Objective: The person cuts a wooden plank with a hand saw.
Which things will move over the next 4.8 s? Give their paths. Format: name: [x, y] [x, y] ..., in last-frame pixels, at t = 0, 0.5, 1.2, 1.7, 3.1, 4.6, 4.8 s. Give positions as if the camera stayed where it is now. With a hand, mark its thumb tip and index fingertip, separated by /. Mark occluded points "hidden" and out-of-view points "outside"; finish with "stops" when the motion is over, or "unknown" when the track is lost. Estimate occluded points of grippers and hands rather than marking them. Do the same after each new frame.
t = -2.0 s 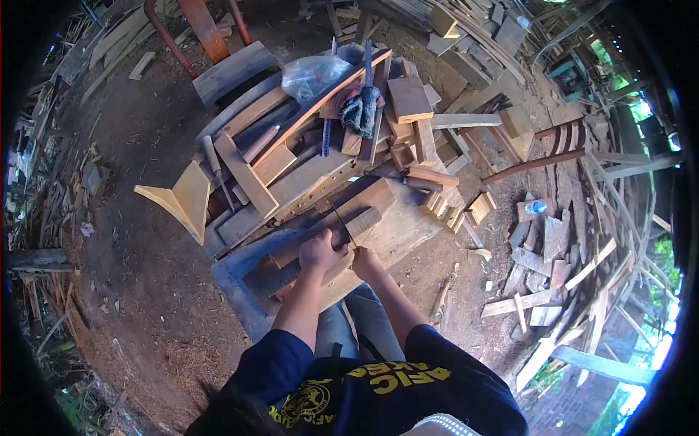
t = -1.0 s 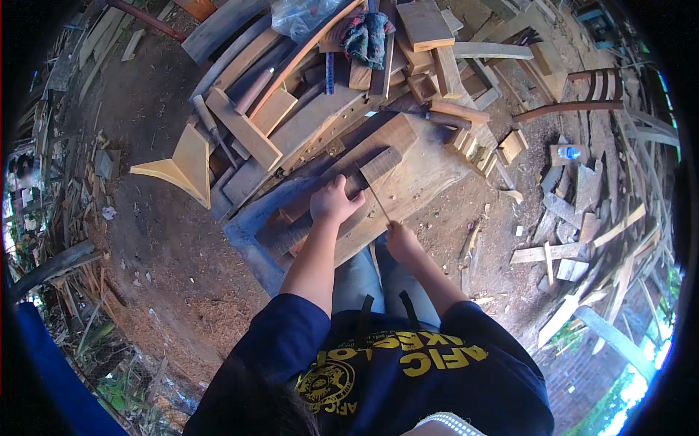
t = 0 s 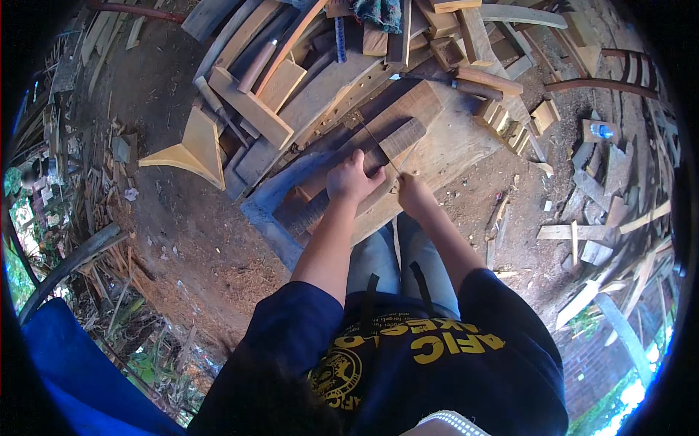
thin hand saw blade: [381, 148] [379, 146] [375, 139] [384, 156] [406, 165] [402, 164] [411, 169]
right hand: [400, 181]/[401, 182] [396, 187]/[397, 178] [398, 178]/[398, 179] [401, 196]/[400, 193] [421, 199]/[425, 202] [415, 195]/[419, 198] [423, 201]/[426, 208]

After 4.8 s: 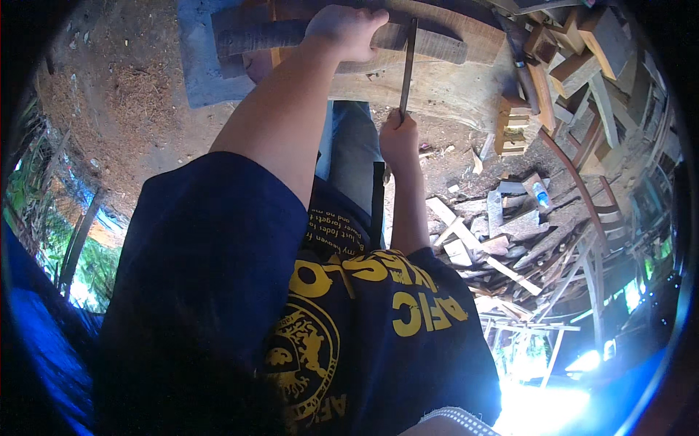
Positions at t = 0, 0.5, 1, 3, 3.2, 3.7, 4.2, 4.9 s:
thin hand saw blade: [407, 74] [409, 43] [412, 36] [412, 44] [406, 60] [401, 71] [404, 53] [401, 67]
right hand: [393, 111]/[388, 119] [390, 80]/[389, 84] [398, 63]/[393, 68] [393, 78]/[390, 81] [391, 95]/[389, 97] [385, 102]/[381, 105] [385, 88]/[381, 91] [385, 93]/[381, 99]

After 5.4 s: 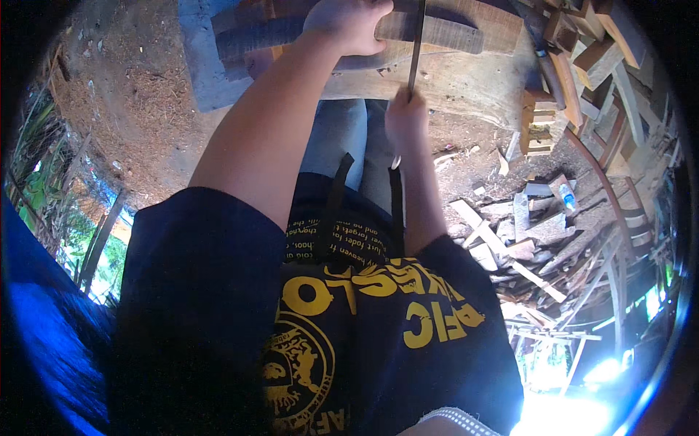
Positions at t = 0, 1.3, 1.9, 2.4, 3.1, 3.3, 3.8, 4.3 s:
thin hand saw blade: [416, 52] [420, 24] [407, 75] [411, 37] [453, 103] [479, 88] [465, 86] [519, 110]
left hand: [380, 43]/[375, 14] [379, 40]/[379, 13] [377, 44]/[377, 15] [375, 44]/[376, 16] [386, 47]/[412, 8] [395, 46]/[430, 32] [382, 52]/[401, 25] [343, 37]/[350, 14]
right hand: [397, 81]/[392, 91] [402, 64]/[397, 72] [395, 105]/[393, 109] [394, 80]/[390, 86] [429, 148]/[436, 142] [440, 139]/[450, 134] [435, 136]/[447, 132] [470, 185]/[474, 170]

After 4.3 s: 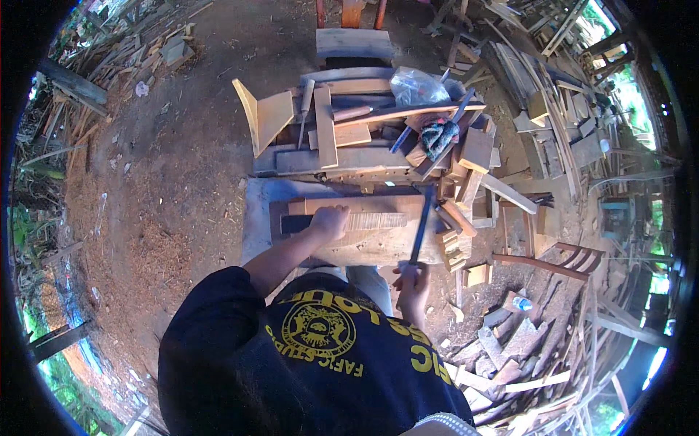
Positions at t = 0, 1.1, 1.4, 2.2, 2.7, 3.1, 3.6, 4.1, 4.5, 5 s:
curved wooden plank: [344, 221] [360, 220] [348, 222] [343, 234] [340, 225] [344, 218] stops
thin hand saw blade: [421, 229] [502, 269] [446, 241] [406, 233] [393, 233] [398, 232] [381, 223] [377, 226] [378, 224] [378, 209]
left hand: [341, 225]/[344, 212] [355, 221]/[362, 213] [348, 224]/[352, 215] [336, 243]/[341, 225] [335, 235]/[335, 219] [341, 228]/[340, 210] [359, 200]/[349, 203] [354, 205]/[348, 206] stops
right hand: [413, 267]/[413, 265] [447, 283]/[435, 278] [436, 281]/[422, 286] [399, 272]/[391, 278] [395, 263]/[388, 270] [399, 264]/[398, 265] [385, 257]/[389, 252] [374, 254]/[377, 250] [377, 255]/[378, 255] [378, 242]/[379, 242]

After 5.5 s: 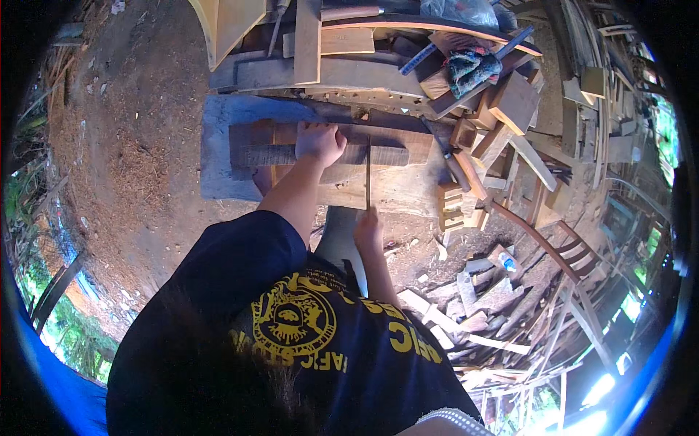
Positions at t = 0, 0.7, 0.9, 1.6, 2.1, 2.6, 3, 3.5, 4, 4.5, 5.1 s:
thin hand saw blade: [368, 174] [369, 147] [365, 178] [363, 174] [366, 167] [369, 148] [366, 154] [363, 181] [367, 141] [365, 186] [374, 165]
right hand: [363, 212]/[364, 209] [360, 190]/[362, 190] [361, 208]/[363, 206] [359, 207]/[360, 208] [357, 203]/[359, 197] [359, 189]/[359, 189] [354, 194]/[357, 190] [353, 210]/[357, 206] [358, 188]/[361, 184] [357, 209]/[360, 210] [364, 207]/[367, 209]

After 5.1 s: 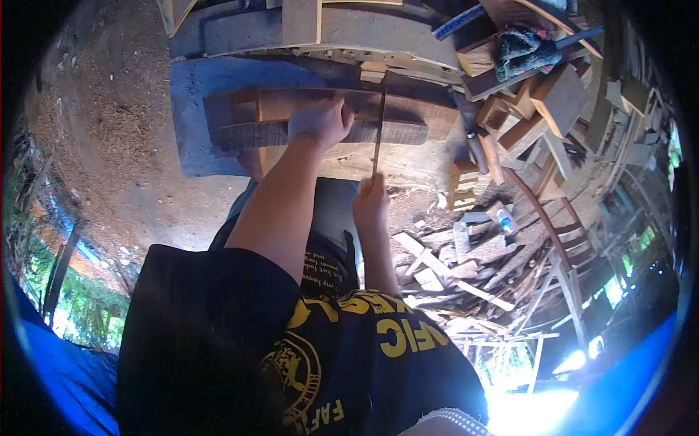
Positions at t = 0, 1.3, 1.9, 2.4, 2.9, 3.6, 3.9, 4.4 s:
curved wooden plank: [323, 131] [322, 122] [319, 119] [321, 118] [319, 128] [324, 327] [303, 363] [304, 384]
thin hand saw blade: [379, 133] [372, 112] [361, 154] [392, 205] [399, 190] [404, 168] [402, 170] [402, 174]
left hand: [344, 112]/[332, 112] [337, 103]/[325, 102] [334, 100]/[322, 95] [343, 103]/[327, 94] [296, 152]/[307, 109] [273, 367]/[304, 318] [273, 374]/[292, 350] [268, 376]/[286, 375]
right hand: [367, 184]/[370, 184] [357, 168]/[362, 158] [351, 189]/[356, 183] [378, 236]/[377, 234] [378, 224]/[376, 220] [386, 207]/[389, 199] [384, 208]/[384, 205] [385, 210]/[386, 208]

